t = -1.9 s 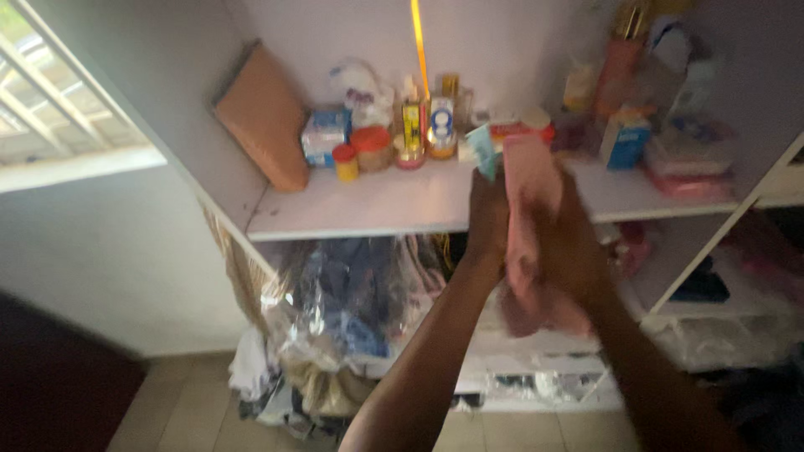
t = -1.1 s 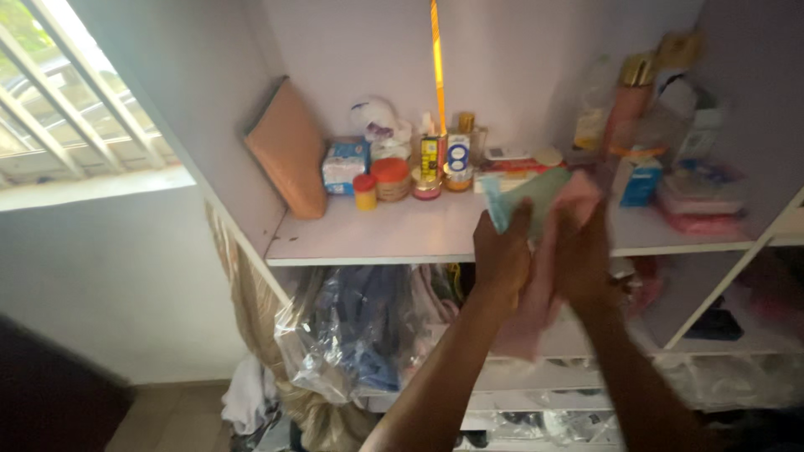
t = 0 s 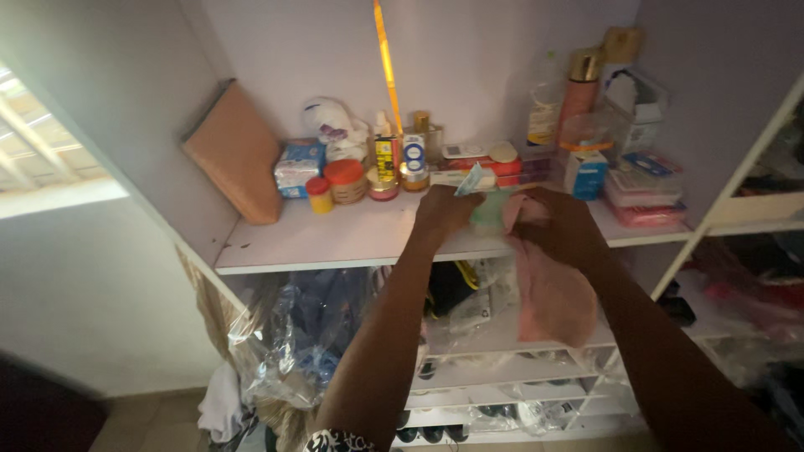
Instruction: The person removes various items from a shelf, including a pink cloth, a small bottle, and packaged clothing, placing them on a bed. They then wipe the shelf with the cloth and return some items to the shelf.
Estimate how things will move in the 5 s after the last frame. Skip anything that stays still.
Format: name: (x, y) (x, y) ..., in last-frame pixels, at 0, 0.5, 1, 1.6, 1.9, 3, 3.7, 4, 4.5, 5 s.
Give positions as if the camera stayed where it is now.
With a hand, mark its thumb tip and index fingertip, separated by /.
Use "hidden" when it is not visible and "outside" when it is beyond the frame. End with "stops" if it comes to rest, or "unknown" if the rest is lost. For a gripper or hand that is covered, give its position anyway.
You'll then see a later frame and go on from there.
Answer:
pink cloth: (548, 276) (511, 257) (515, 239) (485, 251) (485, 262) (496, 260) (515, 221) (512, 227) (527, 213) (464, 243)
green plastic case: (491, 212) (472, 188) (464, 191) stops
flat light blue packet: (470, 180) (441, 179) (452, 178) (462, 183) (469, 186) (438, 189) (458, 162) (459, 167) (460, 167) hidden
left hand: (481, 196)/(466, 205) (445, 194)/(436, 192) (441, 203)/(445, 190) (486, 219)/(483, 183) (480, 227)/(476, 209) (419, 193)/(417, 188) (442, 172)/(442, 161) (439, 176)/(442, 163) (426, 162)/(438, 143) (368, 176)/(381, 165)
right hand: (510, 231)/(520, 192) (490, 200)/(498, 181) (506, 176)/(512, 163) (482, 191)/(478, 184) (474, 191)/(484, 197) (488, 206)/(482, 196) (502, 171)/(486, 154) (496, 168)/(487, 154) (523, 134)/(523, 124) (426, 188)/(424, 172)

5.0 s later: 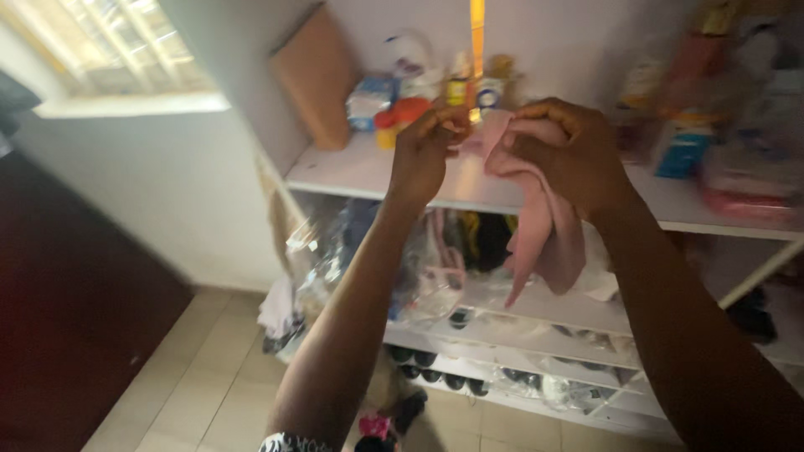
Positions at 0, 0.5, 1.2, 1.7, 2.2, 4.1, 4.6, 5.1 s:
pink cloth: (540, 207) (375, 325) outside outside outside hidden outside outside
bright pink plastic package: (374, 426) (374, 426) (374, 426) (374, 426) (374, 426) hidden outside outside
left hand: (446, 124)/(462, 114) (257, 290)/(284, 284) outside outside outside outside outside outside
right hand: (509, 141)/(509, 124) (332, 284)/(333, 270) outside/(249, 449) outside outside unknown

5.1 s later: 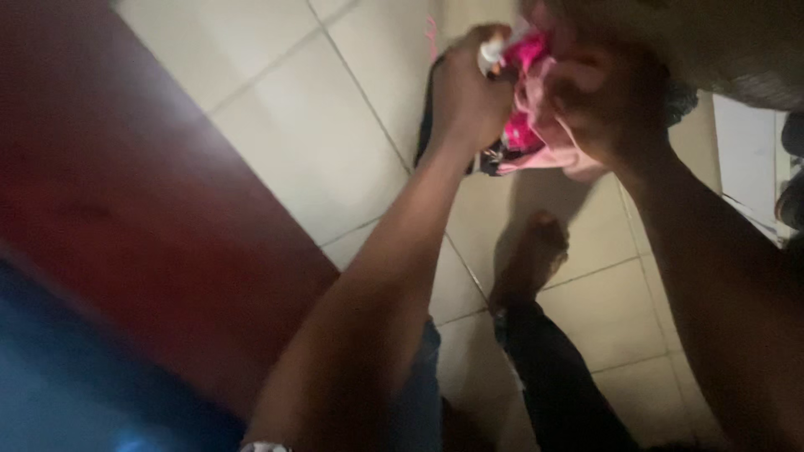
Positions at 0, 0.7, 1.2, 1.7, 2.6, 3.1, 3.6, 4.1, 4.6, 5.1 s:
pink cloth: (546, 123) (656, 217) outside hidden hidden hidden hidden hidden hidden hidden
bright pink plastic package: (523, 88) (618, 201) outside hidden hidden hidden hidden hidden hidden hidden
small white dropper bottle: (491, 54) (572, 145) outside hidden hidden hidden hidden hidden hidden hidden
left hand: (514, 66)/(508, 27) (616, 176)/(605, 126) outside unknown
right hand: (559, 89)/(556, 79) (656, 205)/(668, 190) outside unknown

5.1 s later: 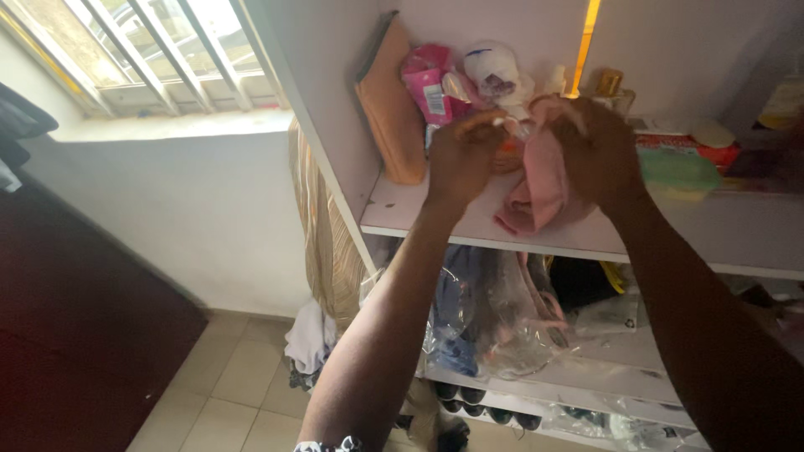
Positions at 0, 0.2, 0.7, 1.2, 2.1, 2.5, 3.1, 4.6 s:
pink cloth: (540, 173) (552, 187) (612, 210) (618, 206) (675, 168) (534, 212) (384, 424) outside
small white dropper bottle: (510, 126) (524, 134) (557, 152) hidden hidden hidden hidden hidden
left hand: (503, 131)/(506, 120) (529, 155)/(519, 143) (561, 154)/(548, 153) (600, 161)/(595, 153) (620, 196)/(619, 144) (516, 232)/(500, 187) (380, 446)/(360, 391) outside
right hand: (550, 121)/(548, 111) (542, 165)/(552, 127) (619, 184)/(617, 164) (630, 159)/(634, 146) (674, 118)/(672, 114) (524, 174)/(520, 141) (385, 447)/(365, 397) outside

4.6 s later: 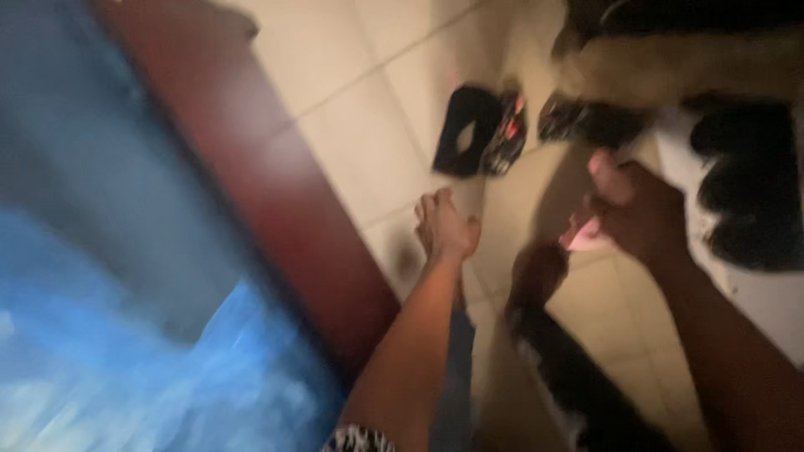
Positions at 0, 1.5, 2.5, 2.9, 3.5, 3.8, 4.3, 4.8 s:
pink cloth: (590, 207) (505, 129) (539, 194) (648, 308) hidden hidden hidden hidden
black and floral fabric headbands: (479, 131) (460, 169) (481, 166) (624, 235) hidden hidden hidden hidden
left hand: (474, 214)/(446, 186) (447, 166)/(453, 163) (480, 161)/(483, 162) (606, 216)/(615, 223) unknown
right hand: (584, 186)/(592, 182) (496, 127)/(506, 122) (544, 187)/(546, 186) (643, 288)/(647, 271) unknown

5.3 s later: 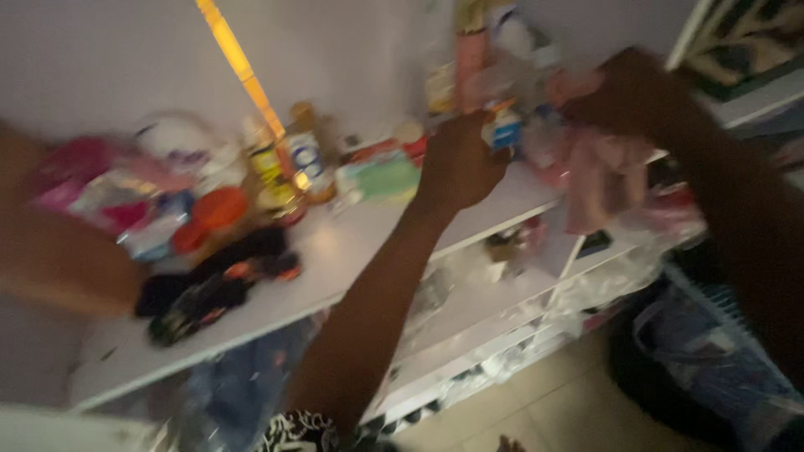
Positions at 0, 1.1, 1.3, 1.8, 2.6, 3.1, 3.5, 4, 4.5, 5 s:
pink cloth: (601, 157) (589, 150) (550, 155) (459, 223) (465, 249) (508, 266) (555, 217) (579, 213) (519, 213) (377, 311)
pink floss pick: hidden hidden hidden hidden (393, 232) (415, 234) (533, 131) hidden hidden hidden
left hand: (507, 158)/(503, 127) (521, 154)/(528, 147) (488, 168)/(502, 149) (419, 238)/(428, 223) (411, 286)/(392, 247) (424, 257)/(428, 250) (529, 161)/(534, 147) (553, 148)/(545, 145) (484, 184)/(485, 153) (337, 309)/(328, 279)
right hand: (558, 120)/(588, 104) (541, 96)/(569, 79) (515, 83)/(532, 76) (435, 259)/(436, 224) (483, 220)/(483, 213) (503, 235)/(501, 220) (550, 175)/(552, 155) (570, 179)/(572, 159) (514, 176)/(508, 167) (362, 277)/(352, 270)

